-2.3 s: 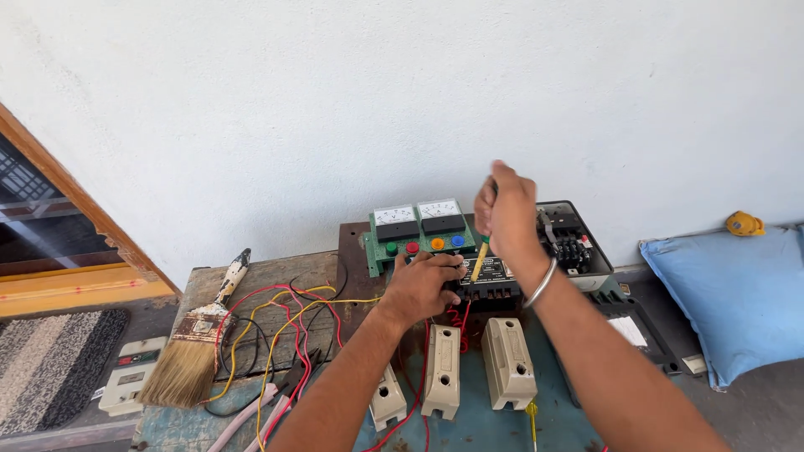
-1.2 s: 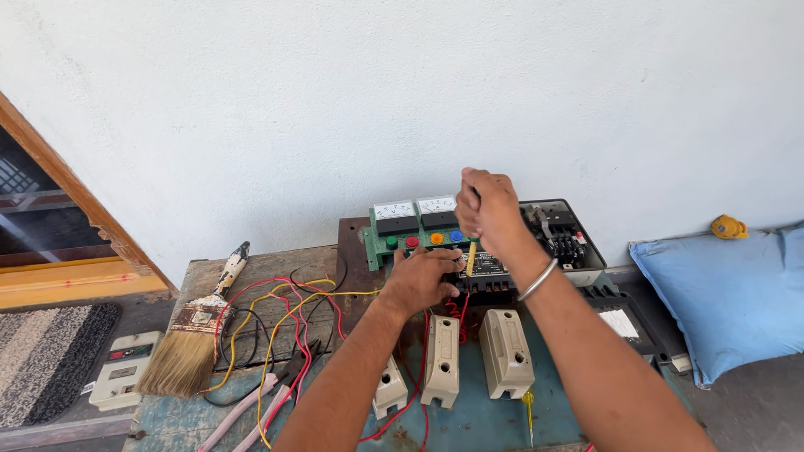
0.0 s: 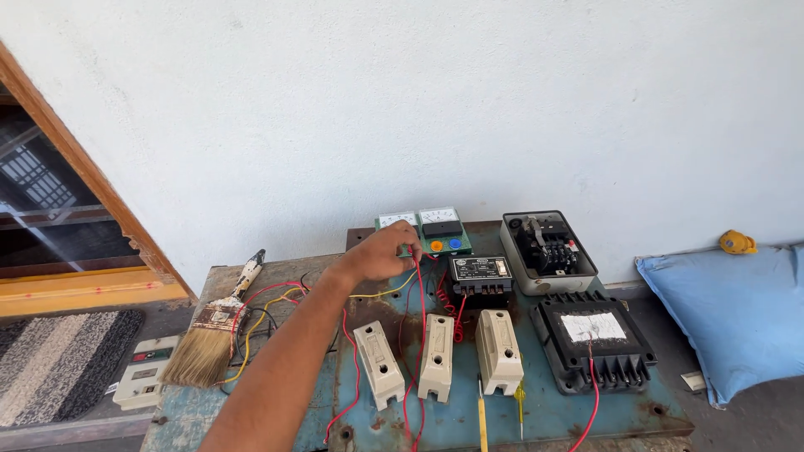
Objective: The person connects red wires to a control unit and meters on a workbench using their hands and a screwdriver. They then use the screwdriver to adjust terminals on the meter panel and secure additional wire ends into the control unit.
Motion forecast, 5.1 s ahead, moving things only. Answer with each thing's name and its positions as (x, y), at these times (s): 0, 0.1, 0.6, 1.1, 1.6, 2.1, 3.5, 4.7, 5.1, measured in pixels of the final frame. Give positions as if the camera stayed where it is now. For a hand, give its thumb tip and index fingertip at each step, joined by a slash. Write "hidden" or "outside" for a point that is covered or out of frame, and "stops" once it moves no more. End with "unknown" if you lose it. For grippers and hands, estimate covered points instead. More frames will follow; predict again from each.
screwdriver with yellow shaft and green handle: (484, 439) (484, 439) (484, 439) (516, 440) (537, 390) (463, 217) (441, 245) (429, 231) (431, 248)
red wire with stripped end: (423, 308) (424, 307) (365, 203) (370, 208) (422, 200) (560, 227) (447, 220) (398, 252) (376, 196)
left hand: (414, 269)/(419, 263) (418, 271)/(419, 263) (380, 196)/(381, 232) (380, 200)/(398, 229) (437, 203)/(445, 224) (566, 236)/(552, 233) (442, 223)/(444, 215) (444, 279)/(443, 275) (442, 214)/(439, 213)
right hand: outside/(470, 451) outside outside outside/(530, 437) (555, 407)/(554, 398) (473, 250)/(475, 214) (450, 247)/(459, 250) (438, 231)/(447, 228) (450, 264)/(442, 248)

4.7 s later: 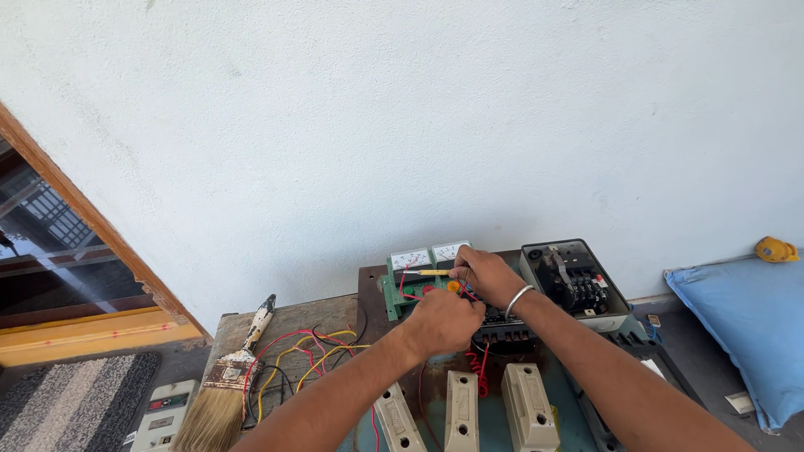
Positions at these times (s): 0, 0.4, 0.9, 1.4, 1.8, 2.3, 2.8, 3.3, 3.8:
screwdriver with yellow shaft and green handle: (443, 272) (448, 293) (456, 280) (460, 264) (447, 265) (451, 292) (452, 271) (449, 284) (453, 270)
red wire with stripped end: (412, 298) (385, 239) (446, 246) (411, 291) (411, 290) (458, 263) (379, 267) (390, 293) (402, 305)
left hand: (463, 326)/(462, 321) (457, 254)/(454, 253) (447, 241)/(442, 245) (448, 315)/(446, 312) (459, 320)/(456, 320) (461, 256)/(452, 253) (431, 269)/(435, 264) (442, 303)/(443, 286) (450, 312)/(449, 308)
right hand: (454, 270)/(462, 266) (469, 307)/(458, 290) (469, 285)/(463, 255) (466, 274)/(465, 255) (456, 275)/(446, 260) (457, 300)/(453, 294) (457, 277)/(461, 245) (462, 285)/(457, 262) (465, 273)/(471, 260)

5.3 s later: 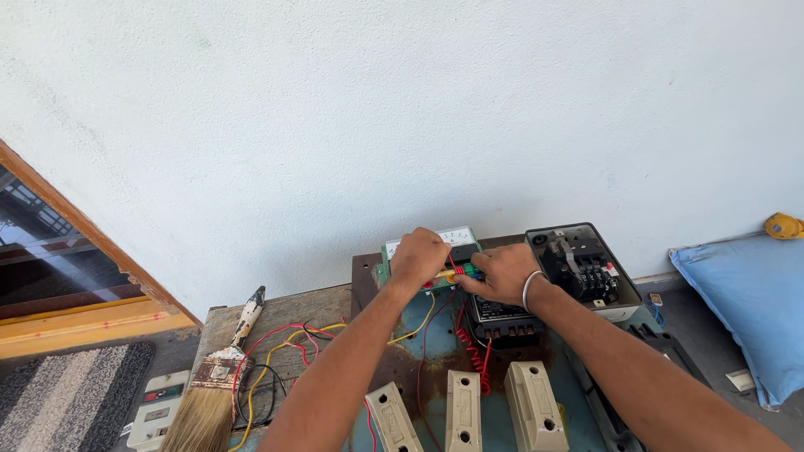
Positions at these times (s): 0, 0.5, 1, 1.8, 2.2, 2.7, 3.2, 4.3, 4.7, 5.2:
red wire with stripped end: (451, 261) (457, 278) (460, 271) (459, 266) (457, 276) (455, 274) (458, 279) (451, 265) (456, 272) (456, 276)
left hand: (448, 244)/(444, 246) (445, 275)/(436, 273) (457, 261)/(455, 284) (464, 265)/(450, 278) (457, 267)/(442, 286) (456, 295)/(438, 282) (444, 279)/(448, 266) (457, 261)/(447, 268) (455, 281)/(444, 281) (449, 288)/(440, 277)
right hand: (458, 281)/(492, 275) (459, 288)/(489, 277) (461, 282)/(488, 274) (463, 280)/(488, 269) (459, 284)/(485, 272) (464, 279)/(478, 266) (468, 279)/(476, 263) (469, 282)/(479, 267) stops

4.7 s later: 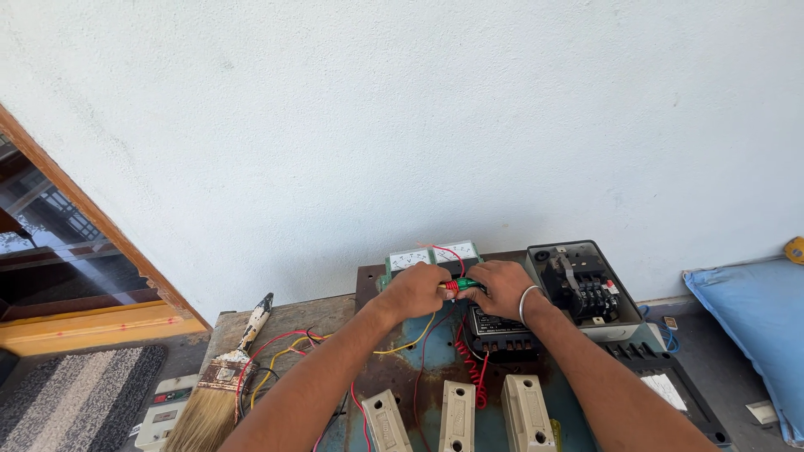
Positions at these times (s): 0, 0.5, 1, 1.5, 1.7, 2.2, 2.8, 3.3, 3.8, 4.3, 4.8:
left hand: (451, 293)/(441, 293) (446, 300)/(438, 290) (451, 278)/(441, 288) (451, 279)/(438, 273) (455, 282)/(447, 274) (455, 283)/(453, 276) (445, 286)/(456, 272) (442, 297)/(459, 270) (450, 290)/(450, 282) (444, 285)/(448, 276) (443, 282)/(430, 285)

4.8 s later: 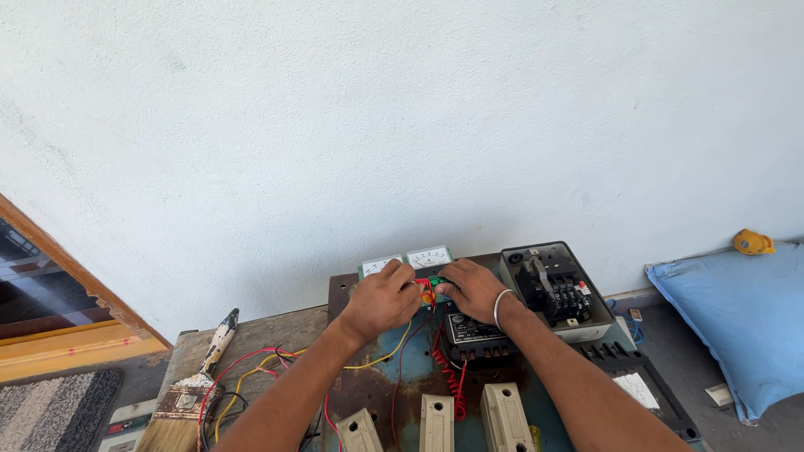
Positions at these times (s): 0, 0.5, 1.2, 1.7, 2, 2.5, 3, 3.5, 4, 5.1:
screwdriver with yellow shaft and green handle: (427, 282) (423, 286) (403, 296) (424, 290) (426, 293) (425, 293) (437, 292) (432, 292) (430, 292) (427, 296)
red wire with stripped end: (423, 284) (423, 285) (426, 252) (419, 288) (424, 292) (428, 289) (432, 292) (430, 292) stops
left hand: (418, 291)/(406, 295) (416, 259)/(414, 272) (427, 243)/(434, 275) (411, 208)/(412, 237) (432, 237)/(409, 246) (431, 233)/(406, 270) (412, 312)/(426, 282) (420, 298)/(419, 292) (414, 313)/(409, 303) (426, 283)/(417, 300)
right hand: (438, 287)/(444, 278) (436, 289)/(443, 281) (448, 297)/(450, 293) (435, 298)/(455, 295) (434, 305)/(461, 297) (429, 302)/(468, 303) (432, 304)/(466, 299) (432, 308)/(452, 288) (431, 306)/(452, 289) (433, 312)/(451, 290)

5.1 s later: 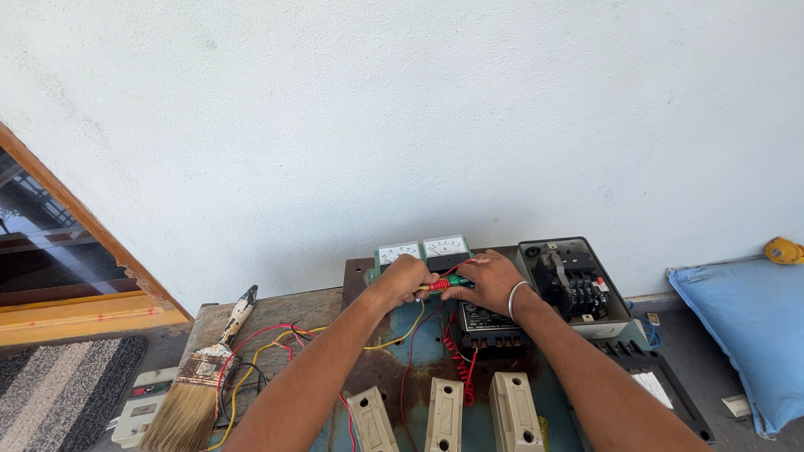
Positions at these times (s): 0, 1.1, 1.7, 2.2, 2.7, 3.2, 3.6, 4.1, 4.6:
left hand: (440, 271)/(430, 287) (425, 297)/(423, 288) (432, 285)/(428, 279) (436, 273)/(423, 288) (437, 283)/(426, 280) (427, 285)/(428, 281) (432, 290)/(436, 280) (426, 293)/(432, 277) (425, 296)/(433, 276)

